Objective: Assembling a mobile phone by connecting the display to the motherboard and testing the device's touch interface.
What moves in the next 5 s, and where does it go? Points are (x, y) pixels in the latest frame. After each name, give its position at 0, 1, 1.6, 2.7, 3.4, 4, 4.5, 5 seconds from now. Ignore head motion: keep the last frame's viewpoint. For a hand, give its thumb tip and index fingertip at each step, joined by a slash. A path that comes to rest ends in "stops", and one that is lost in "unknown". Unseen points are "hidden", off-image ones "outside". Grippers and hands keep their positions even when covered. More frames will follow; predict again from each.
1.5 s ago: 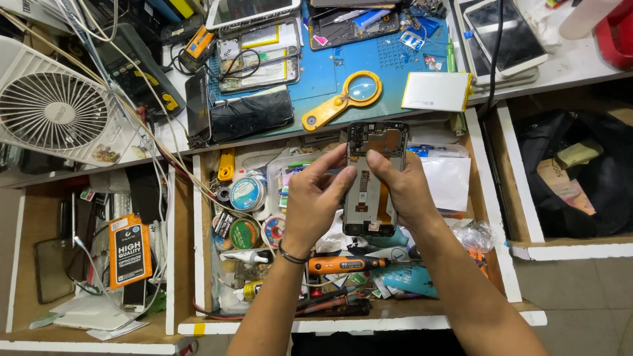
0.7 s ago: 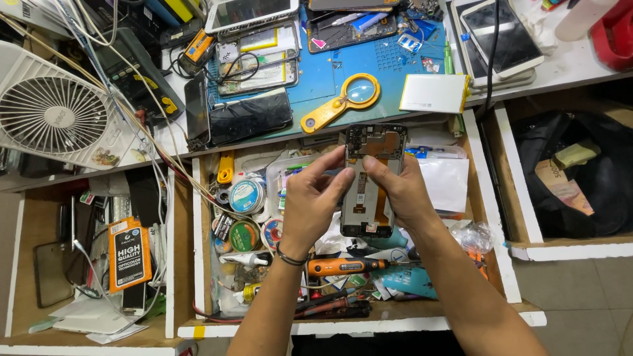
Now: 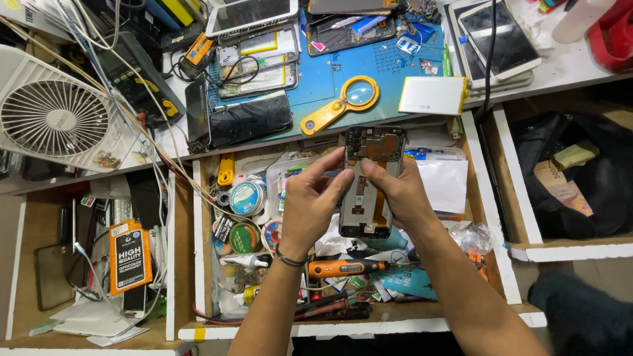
left hand: (350, 175)/(343, 148) (351, 174)/(344, 148) (350, 173)/(343, 148) (350, 173)/(343, 148) (350, 173)/(343, 148) (351, 173)/(344, 148) (347, 171)/(340, 146) (357, 159)/(343, 145)
right hand: (358, 159)/(357, 170) (357, 162)/(356, 162) (356, 162)/(355, 158) (356, 161)/(355, 159) (356, 161)/(355, 159) (358, 161)/(356, 158) (375, 158)/(359, 160) (364, 150)/(360, 185)

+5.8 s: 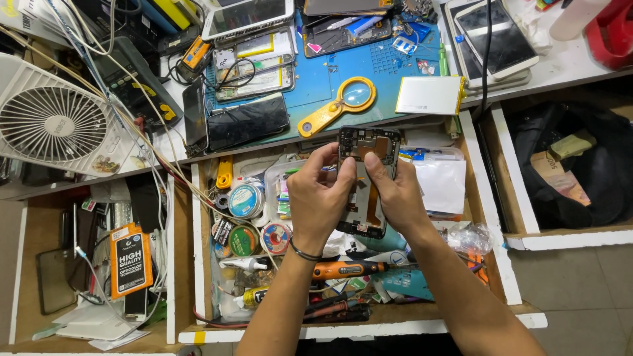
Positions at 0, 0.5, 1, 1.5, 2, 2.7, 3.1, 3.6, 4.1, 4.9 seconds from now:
phone frame with motherboard and orange flex cable: (367, 182) (368, 181) (371, 182) (369, 182) (370, 181) (367, 182) (365, 182) (368, 180) (396, 157) (396, 158)
phone display panel with flex cable: (356, 190) (357, 189) (359, 189) (358, 190) (359, 189) (356, 188) (354, 188) (357, 185) (385, 162) (384, 162)
left hand: (350, 159)/(344, 146) (348, 159)/(342, 145) (347, 173)/(357, 151) (350, 180)/(365, 161) (348, 176)/(361, 159) (358, 155)/(354, 157) (356, 154)/(351, 158) (322, 166)/(320, 163) (259, 191)/(276, 185) (295, 209)/(295, 207)
right hand: (359, 151)/(361, 189) (361, 151)/(359, 188) (376, 151)/(359, 169) (378, 156)/(360, 167) (379, 155)/(364, 169) (366, 151)/(353, 176) (364, 156)/(356, 182) (376, 161)/(363, 178) (411, 133)/(389, 138) (415, 133)/(400, 134)

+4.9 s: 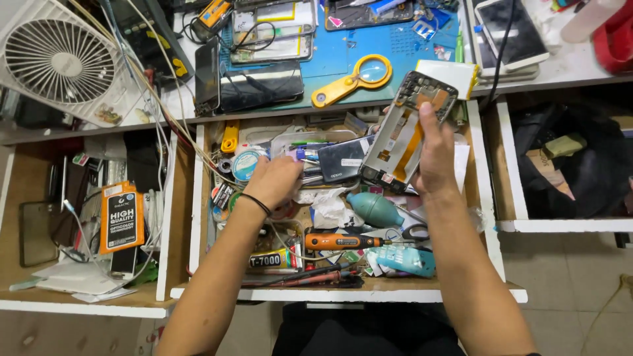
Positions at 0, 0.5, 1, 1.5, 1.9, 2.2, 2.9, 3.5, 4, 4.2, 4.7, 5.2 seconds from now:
phone frame with motherboard and orange flex cable: (408, 132) (402, 137) (402, 137) (404, 135) (396, 140) (383, 144) (372, 132) (378, 139) (379, 137) (377, 136) (374, 134) (397, 126)
phone display panel with flex cable: (396, 134) (387, 139) (385, 138) (388, 135) (383, 139) (374, 147) (363, 137) (367, 141) (368, 139) (367, 140) (362, 141) (355, 136)
metal tweezers: (313, 184) (306, 173) (320, 162) (291, 162) (282, 175) stops
left hand: (298, 180)/(298, 178) (299, 180)/(298, 170) (324, 165)/(325, 157) (277, 153)/(261, 140) (373, 156)/(373, 130) (370, 174)/(369, 127) (362, 165)/(360, 133) (359, 151)/(381, 139) (362, 156)/(372, 129) (362, 157)/(371, 129) (367, 169)/(355, 122) (350, 163)/(337, 114)
right hand: (430, 106)/(414, 109) (421, 109)/(400, 115) (415, 108)/(403, 117) (421, 108)/(395, 115) (409, 107)/(393, 116) (383, 114)/(394, 96) (337, 155)/(396, 102) (346, 161)/(394, 99) (347, 158)/(387, 101) (347, 159)/(384, 103) (345, 160)/(385, 99) (377, 141)/(411, 83)

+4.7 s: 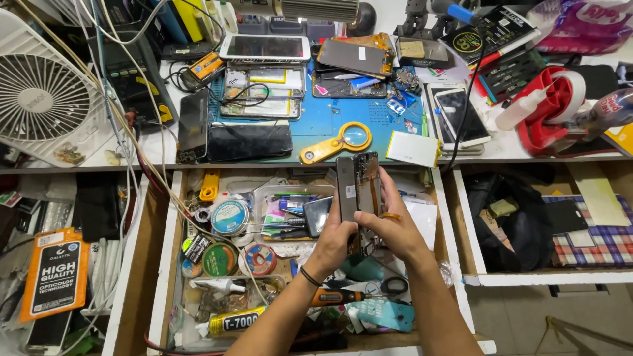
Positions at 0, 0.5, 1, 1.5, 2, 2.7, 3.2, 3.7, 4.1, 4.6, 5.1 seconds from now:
phone frame with motherboard and orange flex cable: (369, 196) (388, 189) (409, 182) (385, 187) (380, 194) (360, 195) (379, 188) (365, 190) (353, 211) (365, 225) (371, 220)
phone display panel with flex cable: (347, 198) (343, 194) (334, 193) (300, 179) (379, 165) (487, 132) (472, 120) stops
left hand: (356, 226)/(345, 181) (344, 221)/(331, 174) (339, 207)/(324, 178) (306, 203)/(291, 174) (370, 198)/(384, 187) (497, 145)/(487, 145) (498, 275)/(517, 259) (333, 201)/(341, 188) (335, 205)/(343, 193) (342, 214)/(351, 204) (347, 221)/(346, 229)
right hand: (346, 220)/(376, 165) (374, 203)/(397, 153) (398, 190)/(421, 146) (381, 192)/(388, 157) (388, 207)/(372, 161) (355, 201)/(369, 165) (374, 202)/(378, 161) (341, 206)/(389, 158) (364, 195)/(358, 170) (387, 183)/(342, 175) (404, 189)/(343, 188)

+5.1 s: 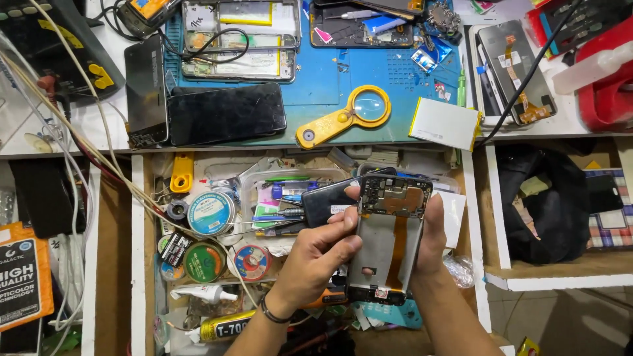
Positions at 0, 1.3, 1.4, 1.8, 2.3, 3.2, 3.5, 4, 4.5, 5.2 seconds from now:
phone frame with motherboard and orange flex cable: (389, 238) (438, 223) (439, 221) (448, 219) (452, 217) (426, 233) (428, 234) (430, 244) (437, 250) (440, 252)
left hand: (357, 239)/(356, 246) (213, 244)/(241, 233) (198, 269)/(218, 284) (229, 276)/(247, 289) (350, 297)/(366, 289) (432, 227)/(433, 186) (435, 229)/(423, 182) (431, 228)/(408, 176) (422, 228)/(406, 181) (425, 228)/(406, 179)
right hand: (437, 199)/(351, 189) (508, 195)/(420, 175) (508, 194)/(420, 173) (521, 196)/(434, 172) (532, 198)/(443, 164) (432, 205)/(407, 170) (416, 221)/(406, 188) (430, 228)/(410, 200) (444, 236)/(415, 194) (444, 248)/(416, 187)

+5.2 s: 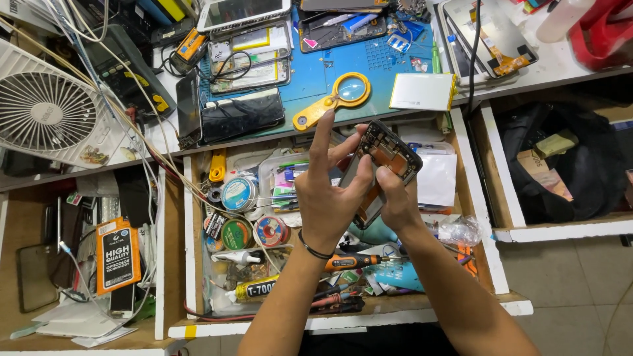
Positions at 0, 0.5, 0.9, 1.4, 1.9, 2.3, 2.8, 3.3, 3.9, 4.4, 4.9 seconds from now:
right hand: (379, 169)/(359, 130) (371, 162)/(357, 142) (372, 165)/(355, 140) (375, 166)/(355, 132) (373, 171)/(353, 130) (371, 170)/(354, 130) (374, 171)/(358, 128) (366, 173)/(347, 136) (370, 174)/(349, 132) stops

